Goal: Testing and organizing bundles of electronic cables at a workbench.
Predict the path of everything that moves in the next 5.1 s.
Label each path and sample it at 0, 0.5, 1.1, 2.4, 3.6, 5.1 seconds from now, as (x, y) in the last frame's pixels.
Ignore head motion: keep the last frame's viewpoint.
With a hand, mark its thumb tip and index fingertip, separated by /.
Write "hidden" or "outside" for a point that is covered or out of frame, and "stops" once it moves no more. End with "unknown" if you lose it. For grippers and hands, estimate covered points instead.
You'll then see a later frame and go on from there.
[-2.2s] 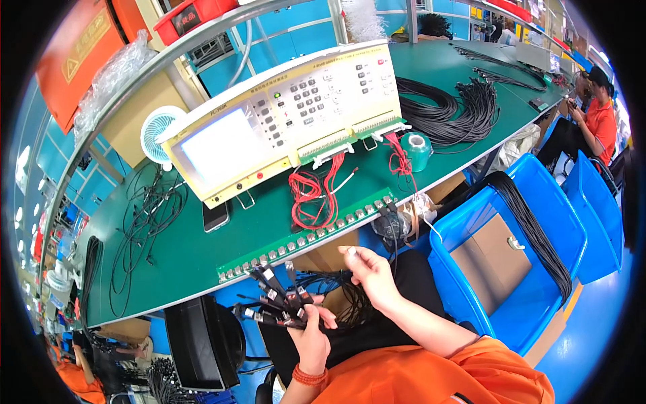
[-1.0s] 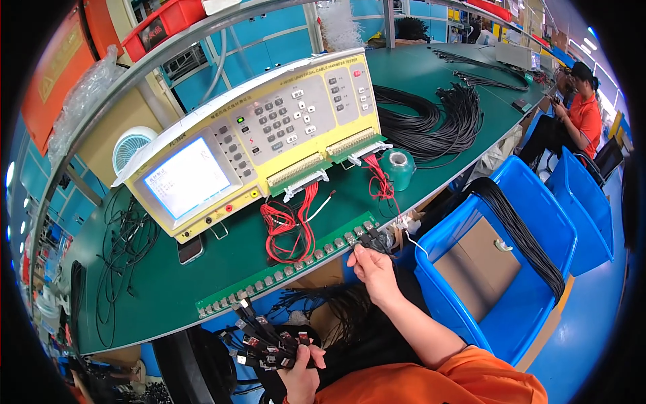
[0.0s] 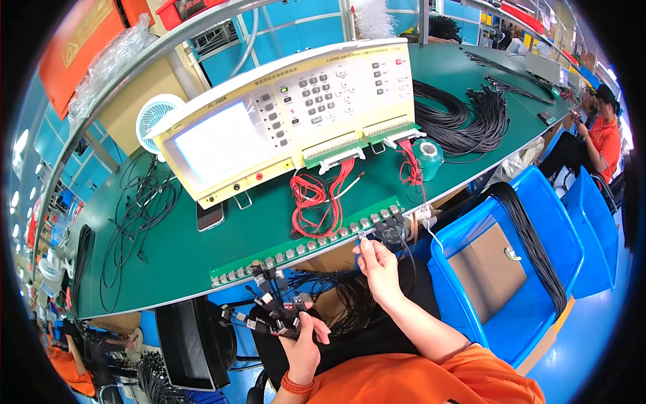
bundle of black USB cables: (276, 311) (284, 309) (287, 308) (287, 322) (300, 308) (276, 312)
black USB cable: hidden hidden hidden hidden (324, 284) (349, 240)
left hand: (302, 313)/(309, 304) (314, 314)/(321, 309) (318, 308)/(325, 305) (318, 325)/(323, 319) (331, 315)/(343, 314) (303, 314)/(311, 310)
right hand: (363, 244)/(354, 253) (373, 237)/(364, 249) (370, 231)/(361, 239) (360, 246)/(350, 253) (333, 295)/(324, 294) (344, 264)/(351, 251)

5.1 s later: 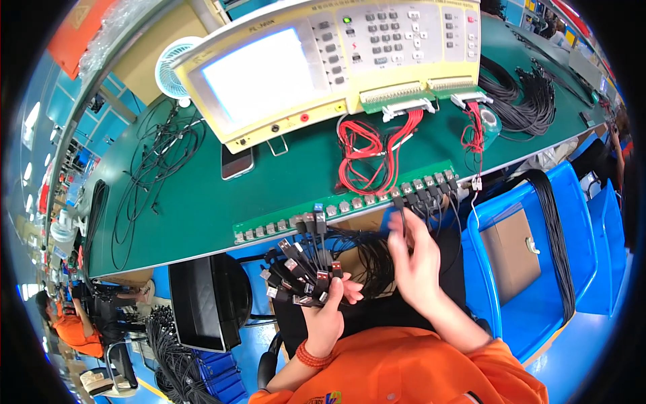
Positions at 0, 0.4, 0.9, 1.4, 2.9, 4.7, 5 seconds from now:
bundle of black USB cables: (306, 277) (289, 291) (307, 300) (314, 297) (309, 302) (298, 308) (302, 306)
black USB cable: hidden (381, 221) (385, 213) (384, 204) stops
left hand: (336, 281)/(344, 277) (317, 288)/(329, 281) (334, 304)/(342, 297) (341, 297)/(348, 289) (330, 301)/(339, 295) (321, 301)/(328, 292) (323, 299)/(331, 289)
right hand: (393, 230)/(400, 215) (378, 228)/(372, 232) (387, 215)/(369, 227) (386, 200)/(375, 226) (383, 213)/(360, 232) (366, 224)/(345, 242) (365, 220)/(343, 239)

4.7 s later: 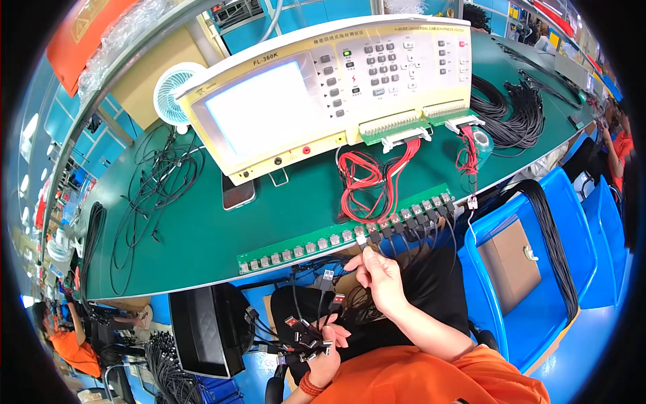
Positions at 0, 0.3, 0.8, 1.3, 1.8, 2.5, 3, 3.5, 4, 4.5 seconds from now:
bundle of black USB cables: (305, 333) (308, 332) (315, 331) (287, 346) (297, 344) (269, 353) (275, 337) (292, 318) (257, 319) (259, 332)
black USB cable: hidden hidden (349, 288) (351, 247) stops
black USB cable: (327, 281) (328, 277) (333, 269) (311, 279) (339, 280) (338, 259) (341, 248) stops
black USB cable: hidden hidden hidden hidden hidden hidden hidden hidden (324, 281) (332, 253)
left hand: (327, 326)/(333, 317) (329, 323)/(336, 314) (339, 319)/(344, 310) (310, 331)/(313, 316) (320, 326)/(329, 316) (291, 334)/(299, 325) (300, 329)/(313, 329) (328, 330)/(324, 317) (285, 315)/(292, 317) (284, 331)/(286, 327)
right hand: (368, 250)/(348, 268) (367, 247)/(346, 266) (341, 307)/(361, 298) (353, 252)/(337, 266) (352, 243)/(338, 263) (342, 263)/(324, 271) (345, 248)/(331, 267) (312, 337)/(318, 321) (313, 288)/(306, 293) (333, 259)/(324, 275)

